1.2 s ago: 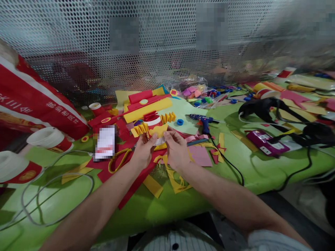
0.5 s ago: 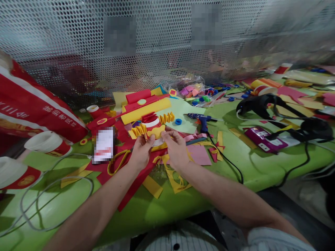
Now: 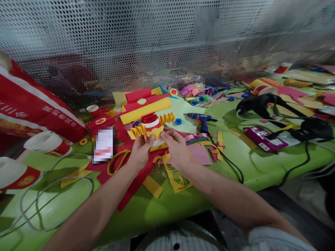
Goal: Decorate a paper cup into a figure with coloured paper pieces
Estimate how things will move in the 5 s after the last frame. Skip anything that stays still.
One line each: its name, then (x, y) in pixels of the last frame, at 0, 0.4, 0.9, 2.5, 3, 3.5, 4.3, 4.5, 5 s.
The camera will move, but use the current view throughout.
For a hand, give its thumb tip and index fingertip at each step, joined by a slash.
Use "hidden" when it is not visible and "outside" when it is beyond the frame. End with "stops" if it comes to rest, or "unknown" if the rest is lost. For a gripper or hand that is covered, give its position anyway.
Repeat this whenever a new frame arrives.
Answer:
paper cup figure with red and yellow hat: (152, 125) (151, 126) (153, 126) (154, 126) (152, 125) (152, 126) (151, 125) (155, 128) (163, 123)
left hand: (157, 136)/(154, 131) (155, 137)/(151, 130) (157, 139)/(154, 134) (149, 138)/(153, 135) (163, 146)/(162, 134) (162, 149)/(157, 134) (162, 146)/(156, 132) (164, 150)/(158, 133) (133, 136)/(128, 123)
right hand: (161, 133)/(165, 138) (162, 131)/(163, 129) (163, 129)/(165, 131) (163, 131)/(160, 128) (162, 134)/(154, 127) (153, 142)/(156, 131) (152, 143)/(154, 131) (151, 146)/(153, 134) (159, 137)/(161, 127)

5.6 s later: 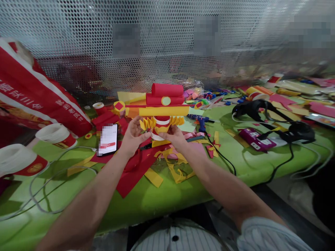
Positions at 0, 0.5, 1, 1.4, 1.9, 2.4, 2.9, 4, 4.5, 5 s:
paper cup figure with red and yellow hat: (162, 121) (153, 120) (140, 114) (138, 114) (138, 113) (137, 113) (138, 114) (141, 116) (140, 115) (132, 114)
black marker cap: hidden hidden (157, 119) (157, 119) (157, 119) (157, 119) (157, 119) (157, 119) (157, 119) (151, 123)
left hand: (151, 135)/(144, 118) (160, 140)/(155, 129) (150, 129)/(144, 121) (148, 127)/(142, 121) (148, 127)/(141, 121) (147, 128)/(140, 122) (148, 131)/(140, 122) (150, 135)/(146, 125) (149, 132)/(144, 124) (146, 128)/(141, 122)
right hand: (157, 134)/(159, 126) (155, 136)/(156, 128) (194, 128)/(192, 128) (207, 111)/(209, 115) (206, 117)/(205, 118) (180, 127)/(180, 127) (176, 132)/(175, 130) (175, 131)/(175, 131) (166, 126)/(167, 127) (167, 132)/(169, 134)

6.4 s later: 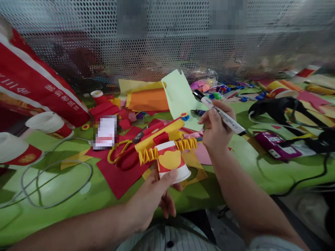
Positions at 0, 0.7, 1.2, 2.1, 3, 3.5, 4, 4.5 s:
white marker pen: (222, 116) (190, 131) (187, 129) (205, 119) (193, 123) (191, 126) (190, 128) (195, 125)
black marker cap: (198, 95) (156, 126) (155, 131) (147, 125) (145, 133) (144, 131) (144, 130) (140, 126)
left hand: (174, 167)/(175, 174) (152, 157)/(153, 144) (167, 144)/(161, 145) (160, 135)/(148, 143) (149, 149)/(147, 145) (149, 145)/(147, 141) (150, 144)/(147, 142) (146, 135)/(141, 136)
right hand: (211, 111)/(212, 105) (178, 134)/(174, 125) (174, 135)/(173, 135) (200, 115)/(199, 123) (186, 123)/(183, 125) (179, 129)/(179, 127) (177, 130)/(178, 131) (184, 126)/(183, 128)

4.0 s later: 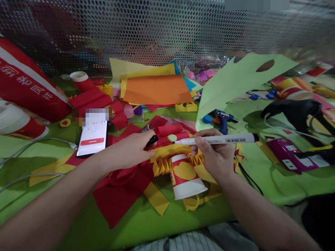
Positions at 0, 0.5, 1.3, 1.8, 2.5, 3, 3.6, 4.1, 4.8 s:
white marker pen: (217, 140) (227, 138) (243, 136) (247, 135) (246, 137) (240, 136) (225, 139) (220, 139) (209, 145)
black marker cap: (152, 141) (145, 133) (140, 95) (137, 76) (140, 100) (128, 146) (144, 150) stops
stack of orange, yellow and blue paper sheets: (157, 89) (157, 89) (152, 73) (153, 77) (146, 89) (143, 94) stops
left hand: (155, 152)/(151, 149) (150, 140)/(143, 141) (146, 84)/(146, 80) (138, 83)/(139, 80) (142, 104)/(139, 103) (143, 141)/(144, 143) (153, 149)/(146, 151) (158, 153)/(150, 155) (157, 151)/(151, 149)
right hand: (195, 140)/(195, 140) (207, 136)/(205, 138) (223, 131)/(217, 134) (227, 131)/(222, 134) (225, 133)/(220, 135) (221, 131)/(217, 133) (204, 138)/(202, 139) (199, 139)/(197, 140) (184, 144)/(189, 145)

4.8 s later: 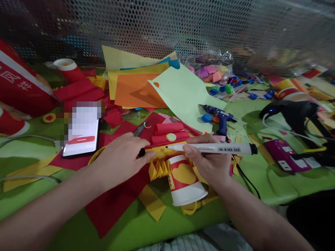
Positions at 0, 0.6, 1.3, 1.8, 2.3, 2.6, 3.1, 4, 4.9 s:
white marker pen: (212, 148) (209, 147) (209, 147) (211, 147) (209, 147) (212, 147) (212, 146) (234, 136) (224, 136)
right hand: (184, 146)/(189, 147) (181, 147)/(186, 148) (180, 146)/(185, 147) (183, 147)/(186, 147) (180, 147)/(186, 147) (183, 144)/(188, 147) (185, 143)/(189, 147) (202, 133)/(206, 140) (195, 134)/(200, 140)

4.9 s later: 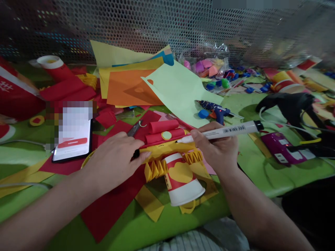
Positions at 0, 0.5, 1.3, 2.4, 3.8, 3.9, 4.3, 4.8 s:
white marker pen: (220, 133) (222, 131) (223, 131) (224, 131) (203, 139) stops
right hand: (190, 132)/(196, 138) (192, 131)/(200, 139) (193, 131)/(199, 137) (194, 129)/(201, 137) (175, 140)/(181, 145) (174, 141)/(180, 144) stops

